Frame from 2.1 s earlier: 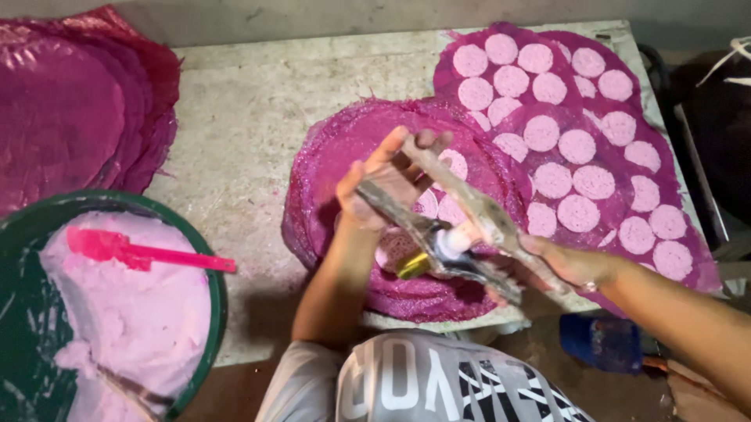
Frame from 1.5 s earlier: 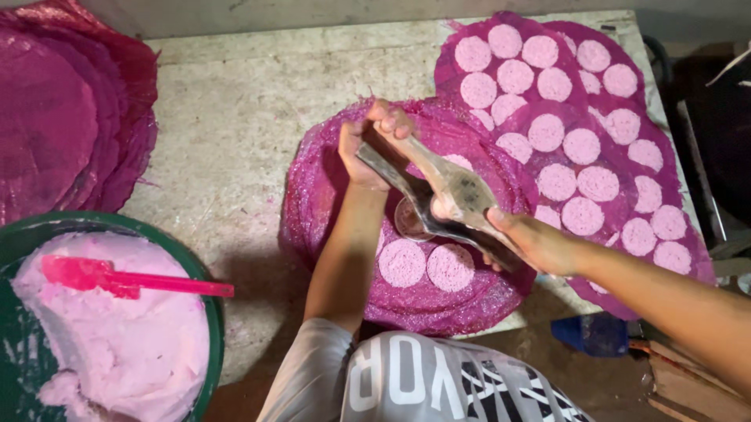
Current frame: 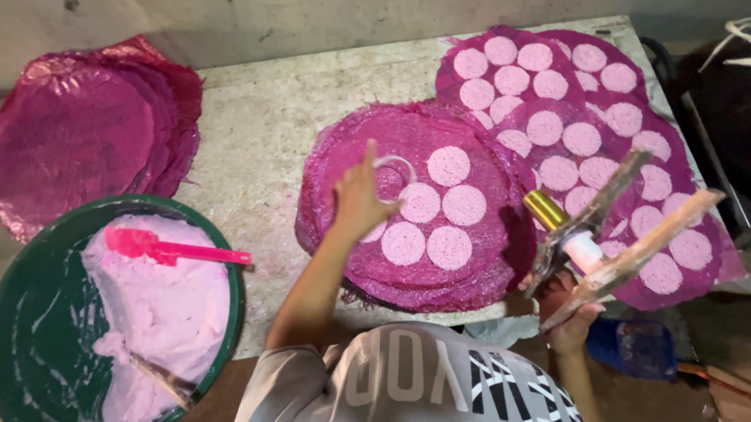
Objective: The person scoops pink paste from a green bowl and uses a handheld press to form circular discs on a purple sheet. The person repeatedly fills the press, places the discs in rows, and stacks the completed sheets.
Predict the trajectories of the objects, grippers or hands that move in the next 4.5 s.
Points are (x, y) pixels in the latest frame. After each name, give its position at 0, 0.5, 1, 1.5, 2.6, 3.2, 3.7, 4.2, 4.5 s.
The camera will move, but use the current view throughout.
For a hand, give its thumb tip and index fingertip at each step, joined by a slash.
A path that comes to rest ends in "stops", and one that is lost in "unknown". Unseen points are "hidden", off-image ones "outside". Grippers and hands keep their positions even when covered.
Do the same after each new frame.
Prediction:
wooden hand press with brass nozzle: (583, 246) (560, 237) (517, 233) (514, 247) (378, 218) (365, 223) (374, 211) (401, 195) (476, 195)
white ring mold: (393, 178) (297, 211) (297, 211) (347, 226) (369, 238) (369, 238) (369, 238) (369, 238) (384, 238)
left hand: (406, 209)/(370, 143) (319, 215)/(314, 201) (359, 275)/(306, 235) (387, 264)/(357, 205) (295, 175)/(307, 173) (283, 168)/(295, 172) (296, 159)/(308, 162) (350, 232)/(346, 182) (384, 264)/(378, 199)
right hand: (603, 313)/(552, 263) (575, 306)/(525, 254) (537, 291)/(489, 252) (532, 302)/(484, 268) (411, 220)/(437, 263) (396, 226)/(411, 262) (406, 213)/(423, 244) (438, 229)/(428, 247) (513, 245)/(465, 241)

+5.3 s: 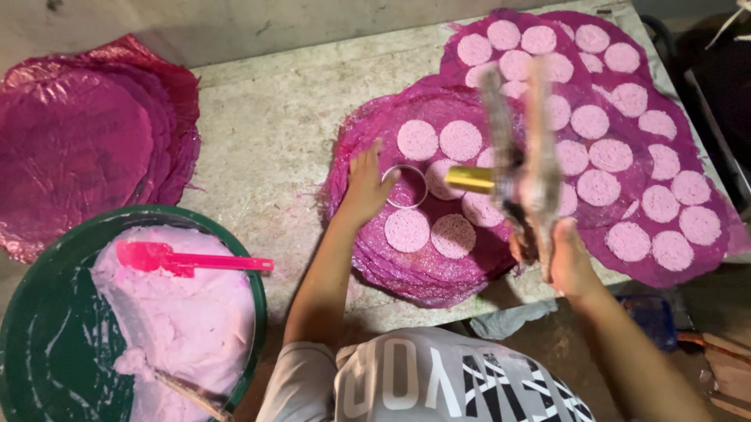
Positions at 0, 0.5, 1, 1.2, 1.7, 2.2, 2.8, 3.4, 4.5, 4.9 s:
wooden hand press with brass nozzle: (519, 176) (412, 163) (414, 160) (401, 157) (441, 124) (471, 384) outside outside outside outside
wooden scooping stick: (191, 396) (191, 396) (191, 396) (191, 396) (191, 396) hidden hidden (193, 418) (54, 403) outside
left hand: (400, 171)/(384, 135) (328, 117)/(344, 128) (337, 124)/(349, 135) (326, 117)/(335, 130) (383, 130)/(405, 108) (467, 401)/(491, 365) (296, 406)/(307, 375) outside outside outside
right hand: (562, 220)/(510, 230) (449, 161)/(468, 198) (446, 159)/(471, 177) (433, 158)/(449, 175) (492, 131)/(508, 158) outside/(558, 336) (427, 410)/(436, 380) outside/(117, 409) (110, 380)/(109, 375) outside

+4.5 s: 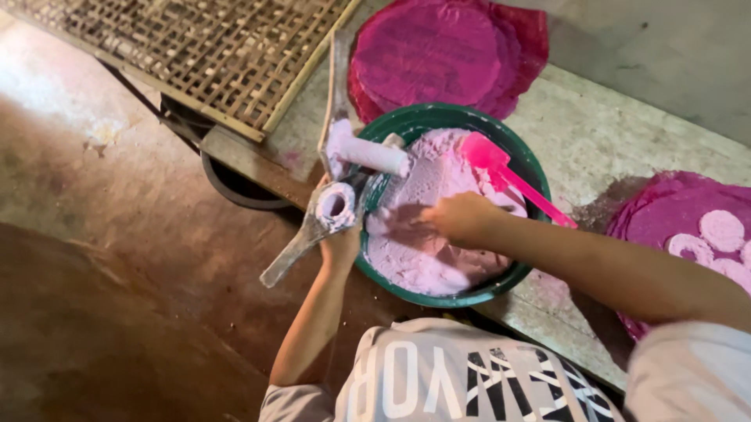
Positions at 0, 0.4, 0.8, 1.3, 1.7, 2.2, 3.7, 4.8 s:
wooden hand press with brass nozzle: (338, 182) (406, 196) (390, 207) (401, 215) (409, 193) (367, 154) outside outside
wooden scooping stick: (516, 216) (538, 173) (583, 229) (590, 239) (536, 235) (433, 242) (452, 267) (452, 267)
left hand: (357, 200)/(339, 178) (404, 210)/(391, 168) (412, 218)/(399, 185) (417, 223)/(409, 187) (416, 203)/(409, 171) (387, 169)/(372, 141) outside (733, 196)/outside
right hand: (441, 229)/(435, 225) (498, 206)/(470, 193) (542, 251)/(524, 230) (546, 253)/(534, 233) (493, 264)/(495, 228) (469, 270)/(448, 224) outside outside

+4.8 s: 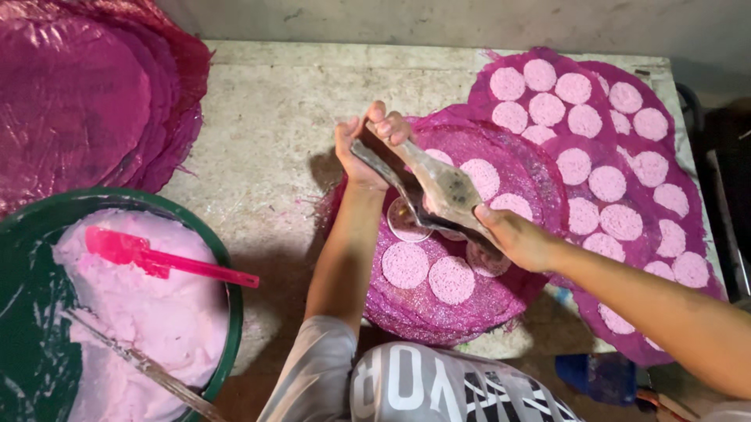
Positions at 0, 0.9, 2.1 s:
wooden hand press with brass nozzle: (437, 193) (495, 195) (583, 263)
left hand: (353, 124)/(374, 124) (409, 220)/(419, 198) (428, 231)/(397, 177)
right hand: (482, 207)/(470, 239) (545, 239)/(497, 221) (611, 338)/(541, 287)

